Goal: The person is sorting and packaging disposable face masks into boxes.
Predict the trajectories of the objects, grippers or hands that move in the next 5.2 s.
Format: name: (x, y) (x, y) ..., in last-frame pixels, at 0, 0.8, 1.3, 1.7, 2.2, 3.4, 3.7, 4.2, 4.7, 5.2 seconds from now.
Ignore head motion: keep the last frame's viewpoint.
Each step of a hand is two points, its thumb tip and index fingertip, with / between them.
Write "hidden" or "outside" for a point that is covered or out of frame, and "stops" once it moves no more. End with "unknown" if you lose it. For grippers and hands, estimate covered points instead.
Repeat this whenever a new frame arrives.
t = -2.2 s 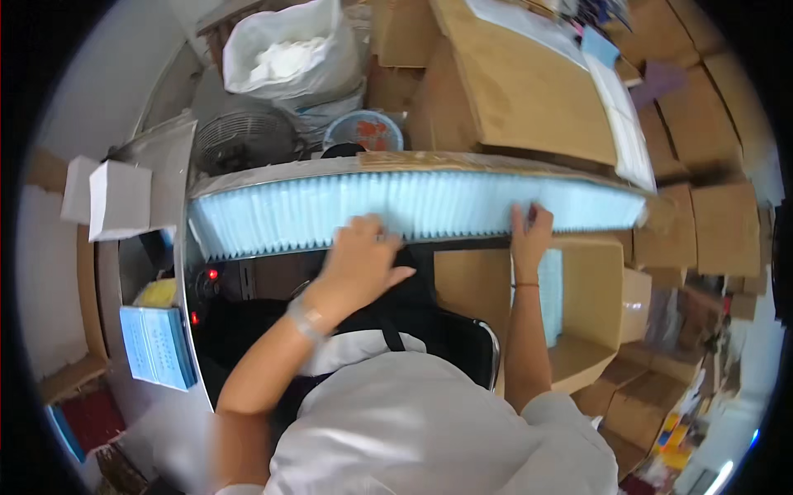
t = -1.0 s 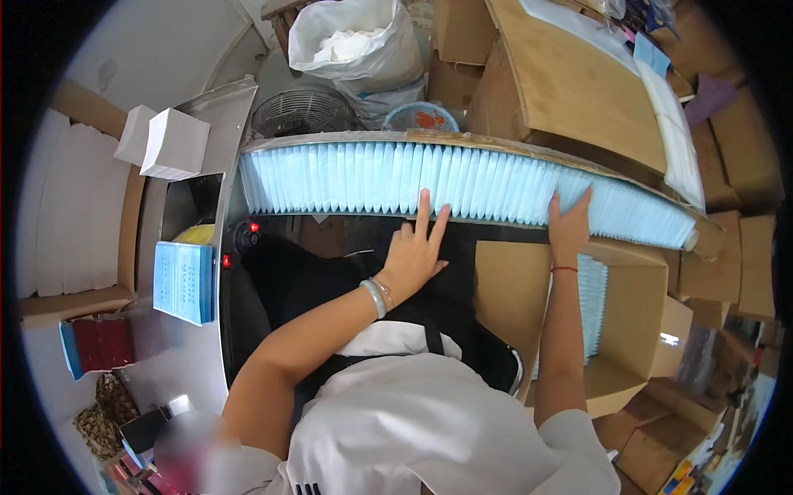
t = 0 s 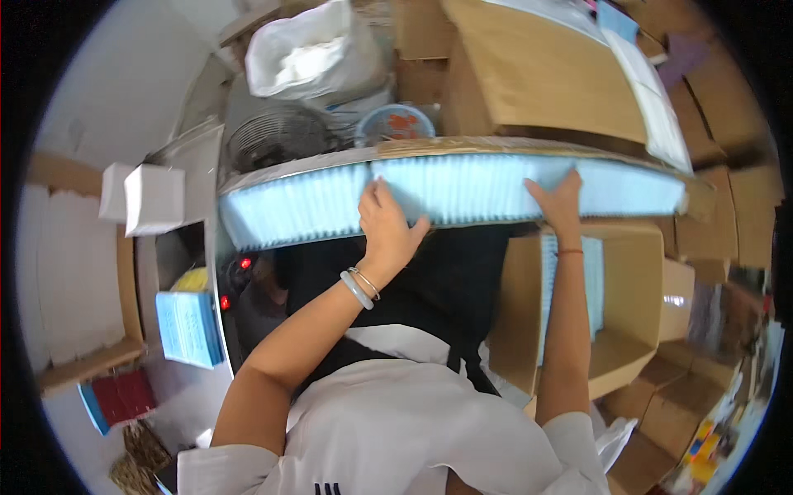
row of blue packets: (468, 188) (624, 299) (539, 291) stops
row of blue packets: (619, 188) (619, 188) (619, 188) (560, 195) (515, 186) (501, 184) (501, 184) (498, 182) (627, 301) (567, 288)
row of blue packets: (297, 207) (297, 207) (290, 216) (283, 224) (295, 210) (308, 206) stops
cardboard tape roll: (680, 200) (680, 200) (680, 200) (669, 203) (635, 197) (641, 198) (641, 198) (641, 198) (641, 198) (635, 194)
left hand: (412, 206)/(369, 172) (607, 287)/(605, 235) (569, 300)/(571, 290) (388, 255)/(381, 217) (389, 206)/(349, 174) (476, 210)/(479, 168) (440, 219)/(402, 181) (469, 200)/(405, 158) (608, 285)/(603, 233) (559, 296)/(558, 283)
right hand: (525, 179)/(569, 165) (626, 336)/(657, 353) (644, 264)/(647, 264) (667, 178)/(667, 185) (596, 182)/(611, 183) (561, 177)/(595, 174) (562, 175)/(593, 172) (537, 179)/(584, 157) (629, 333)/(660, 343) (629, 198)/(641, 196)

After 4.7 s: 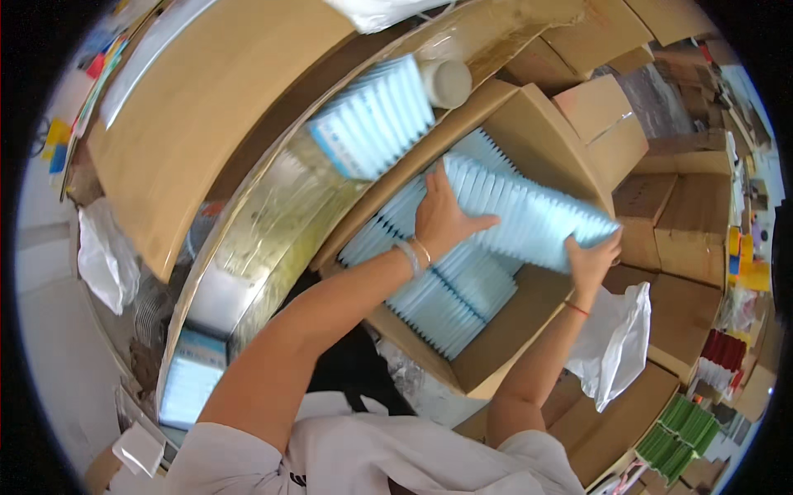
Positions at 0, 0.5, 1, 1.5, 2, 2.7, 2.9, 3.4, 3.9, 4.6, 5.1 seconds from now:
row of blue packets: (527, 220) (436, 259) (436, 259) (436, 259) (436, 259) (436, 259) (436, 259) (436, 259) hidden hidden hidden
row of blue packets: (192, 377) (192, 377) (206, 365) (205, 358) (200, 371) (219, 336) (220, 323) (481, 290) (387, 293) hidden hidden
cardboard tape roll: (446, 83) (441, 78) (262, 286) (320, 196) (320, 196) (320, 196) (320, 196) (320, 196) (320, 196) (186, 418) outside
left hand: (487, 218)/(437, 160) (421, 289)/(413, 273) (262, 373)/(214, 357) (238, 376)/(199, 368) (205, 398)/(184, 399) (219, 362)/(178, 372) (221, 349)/(181, 361) (428, 305)/(356, 237) (393, 346)/(370, 320) (233, 492)/outside (228, 479)/(219, 486)
right hand: (566, 237)/(618, 223) (429, 96)/(451, 73) (231, 331)/(222, 279) (233, 311)/(232, 264) (237, 321)/(240, 287) (244, 290)/(246, 219) (239, 293)/(245, 223) (538, 300)/(606, 276) (366, 271)/(374, 247) (212, 414)/(201, 409) (147, 452)/(142, 452)

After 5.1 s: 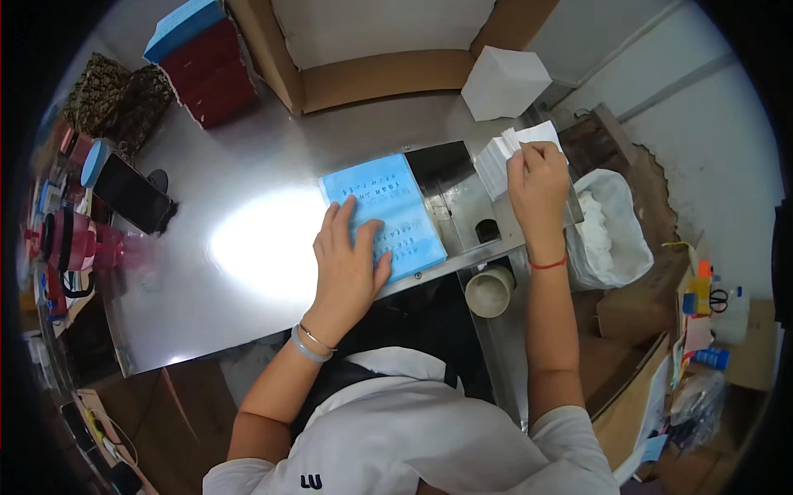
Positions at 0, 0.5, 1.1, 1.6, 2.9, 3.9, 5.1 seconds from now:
blue printed wrapper: (383, 223) (380, 209) (382, 217) (396, 230) (467, 206) hidden hidden
blue printed wrapper: hidden hidden hidden hidden (369, 211) (385, 219) hidden
folded white tissues: (533, 139) (375, 259) (370, 187) hidden hidden hidden hidden
folded white tissues: hidden hidden (531, 144) (365, 176) hidden hidden hidden
folded white tissues: hidden hidden hidden hidden (362, 217) (372, 186) hidden
left hand: (380, 253)/(377, 221) (349, 261)/(349, 220) (388, 255)/(376, 219) (390, 244)/(370, 225) (358, 257)/(361, 219) (387, 240)/(370, 229) (351, 248)/(367, 218)
right hand: (512, 158)/(517, 143) (381, 273)/(369, 260) (509, 153)/(514, 148) (407, 180)/(411, 162) (394, 212)/(393, 198) (478, 148)/(487, 141) (456, 221)/(450, 196)

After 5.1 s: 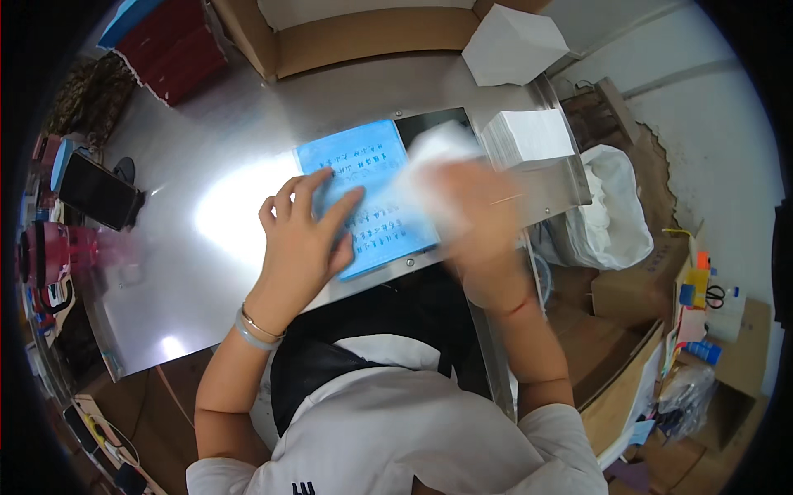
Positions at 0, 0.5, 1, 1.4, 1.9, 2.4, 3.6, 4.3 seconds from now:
blue printed wrapper: (368, 198) (367, 193) (368, 192) (368, 204) (416, 135) (467, 180) hidden hidden
blue printed wrapper: hidden hidden hidden hidden (356, 181) (356, 181) (370, 190) (375, 216)
folded white tissues: (436, 173) (358, 165) (352, 154) (353, 159) hidden hidden hidden hidden
folded white tissues: hidden hidden (536, 105) (358, 216) hidden hidden hidden hidden
folded white tissues: hidden hidden hidden hidden (528, 126) (536, 129) (355, 150) hidden
folded white tissues: hidden hidden hidden hidden hidden hidden (531, 108) (367, 175)
left hand: (332, 229)/(349, 195) (351, 234)/(372, 196) (365, 234)/(346, 202) (371, 223)/(345, 205) (451, 184)/(444, 173) (346, 237)/(353, 208) (367, 231)/(351, 196) (363, 237)/(345, 213)
right hand: (454, 201)/(448, 172) (492, 143)/(497, 124) (511, 113)/(523, 110) (395, 184)/(379, 178) (512, 142)/(520, 129) (523, 162)/(523, 131) (509, 122)/(519, 122) (369, 187)/(375, 172)

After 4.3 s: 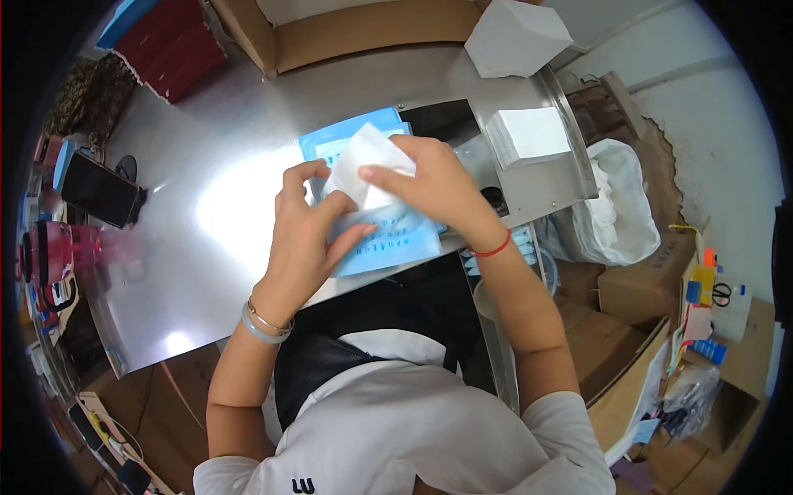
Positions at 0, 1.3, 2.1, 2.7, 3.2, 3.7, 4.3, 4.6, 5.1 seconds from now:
blue printed wrapper: (378, 210) (470, 172) hidden hidden hidden hidden hidden hidden hidden
blue printed wrapper: hidden (380, 188) (380, 188) (362, 177) (377, 190) (374, 202) (410, 140) (468, 174) hidden
blue printed wrapper: hidden hidden hidden hidden hidden hidden (355, 176) (374, 184) (378, 184)
folded white tissues: hidden hidden (536, 131) (353, 195) (364, 152) (363, 151) hidden hidden hidden
folded white tissues: hidden hidden hidden hidden (530, 130) (367, 185) hidden hidden hidden
folded white tissues: hidden hidden hidden hidden hidden hidden (515, 134) (356, 250) (359, 148)
left hand: (366, 231)/(348, 207) (357, 216)/(364, 187) (355, 236)/(366, 208) (347, 238)/(351, 205) (374, 225)/(357, 199) (374, 221)/(348, 206) (441, 180)/(440, 168) (328, 229)/(340, 197) (367, 229)/(367, 192)
right hand: (371, 181)/(377, 165) (513, 147)/(516, 132) (527, 155)/(527, 137) (392, 192)/(377, 177) (517, 143)/(523, 140) (398, 174)/(385, 166) (510, 146)/(515, 125) (378, 256)/(358, 240) (502, 144)/(509, 133)

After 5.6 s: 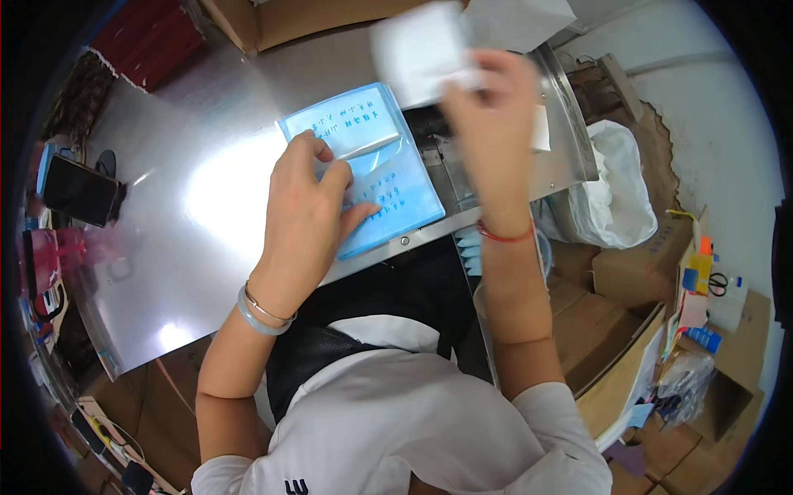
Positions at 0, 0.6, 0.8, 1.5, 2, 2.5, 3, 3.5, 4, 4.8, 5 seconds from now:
stack of white tissues: (540, 129) (540, 129) (540, 129) (540, 129) (540, 129) (540, 129) (545, 30) hidden hidden hidden hidden
stack of white tissues: (523, 22) (523, 22) (523, 22) (523, 22) (523, 22) (523, 22) (523, 22) (503, 13) (530, 105) stops
blue printed wrapper: (364, 170) (415, 103) hidden hidden hidden hidden hidden hidden hidden hidden hidden
blue printed wrapper: hidden (339, 157) (339, 157) (353, 165) (362, 164) (352, 174) (408, 106) (471, 139) hidden hidden hidden
folded white tissues: hidden (510, 114) (510, 116) (331, 135) (342, 128) (338, 128) hidden hidden hidden hidden hidden
folded white tissues: hidden hidden hidden hidden outside (350, 187) hidden hidden hidden hidden hidden
folded white tissues: hidden hidden hidden hidden hidden hidden hidden hidden (564, 79) (351, 142) (347, 126)
left hand: (363, 206)/(337, 187) (434, 137)/(423, 132) (431, 164)/(428, 153) (331, 223)/(340, 181) (367, 205)/(342, 180) (357, 193)/(331, 179) (443, 159)/(431, 149) (397, 248)/(395, 180) (363, 209)/(350, 172) (345, 214)/(353, 176) (366, 208)/(350, 170)
right hand: (451, 90)/(456, 81) (490, 120)/(496, 110) (497, 129)/(500, 114) (416, 85)/(404, 74) outside (389, 154)/(361, 140) (542, 32)/(550, 32) (496, 17)/outside (552, 100)/(555, 86) (520, 90)/(525, 81) (533, 85)/(539, 82)

